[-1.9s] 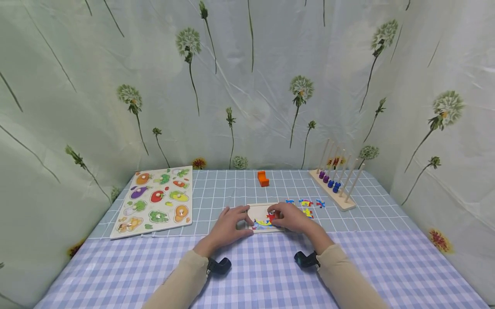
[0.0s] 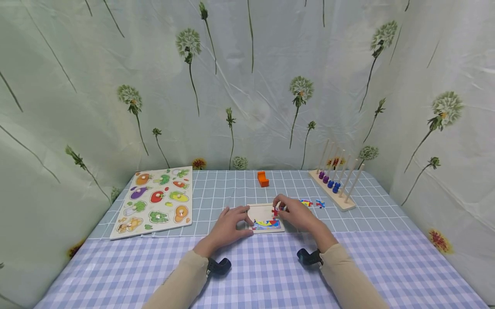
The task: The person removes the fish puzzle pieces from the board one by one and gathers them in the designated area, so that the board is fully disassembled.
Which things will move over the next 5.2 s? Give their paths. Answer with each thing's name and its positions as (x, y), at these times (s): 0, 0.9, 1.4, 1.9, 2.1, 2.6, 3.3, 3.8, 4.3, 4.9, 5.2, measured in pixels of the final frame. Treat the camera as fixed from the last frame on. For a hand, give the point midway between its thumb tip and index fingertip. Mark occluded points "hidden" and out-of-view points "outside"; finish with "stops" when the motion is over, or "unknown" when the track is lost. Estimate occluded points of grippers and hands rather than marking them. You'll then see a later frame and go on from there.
red fish puzzle piece with blue edge: (276, 212) (301, 205) (312, 209) (319, 214) stops
right hand: (273, 211) (299, 202) (310, 206) (318, 213) (320, 214) (320, 214) (305, 204) (283, 206) (262, 220) (254, 226) (254, 224)

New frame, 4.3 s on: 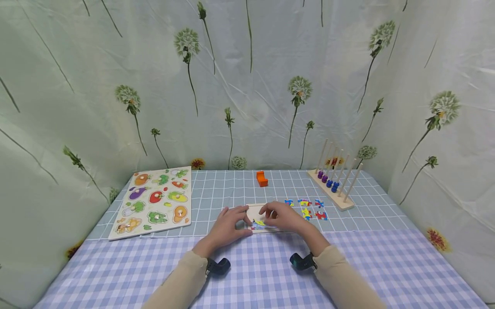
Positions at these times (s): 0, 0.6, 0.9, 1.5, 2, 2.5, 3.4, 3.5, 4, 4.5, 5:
blue corner fish puzzle piece: (256, 226) (255, 225) (255, 224) (256, 224) (256, 223) (265, 217) (293, 228) stops
right hand: (261, 220) (254, 226) (254, 224) (255, 222) (255, 220) (263, 212) (290, 225) (292, 226) (292, 227) (287, 221) (269, 221)

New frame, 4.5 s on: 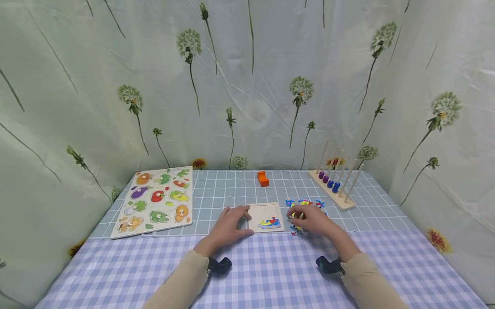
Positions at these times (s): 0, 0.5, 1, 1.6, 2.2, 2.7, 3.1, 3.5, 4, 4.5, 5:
yellow and blue fish puzzle piece: (265, 224) (265, 224) (263, 225) (264, 224) (265, 223) (265, 223) (265, 223) (265, 223) (267, 222) (283, 219) (304, 217)
right hand: (288, 221) (270, 221) (261, 225) (261, 226) (261, 226) (261, 225) (263, 225) (264, 224) (266, 222) (283, 218) (303, 219)

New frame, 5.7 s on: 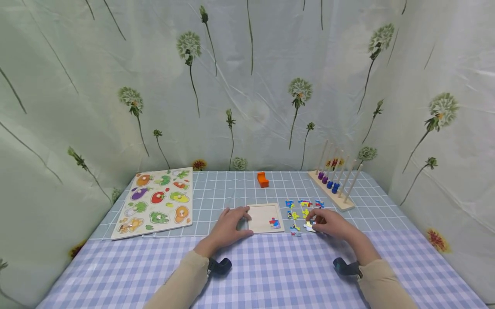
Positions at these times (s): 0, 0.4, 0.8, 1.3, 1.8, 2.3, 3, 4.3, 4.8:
red and blue corner fish puzzle piece: (275, 223) (275, 223) (275, 223) (275, 223) (275, 223) (275, 223) (276, 222) (290, 215) (305, 213)
right hand: (308, 227) (309, 228) (308, 225) (296, 220) (278, 222) (272, 225) (272, 225) (288, 212) (302, 210)

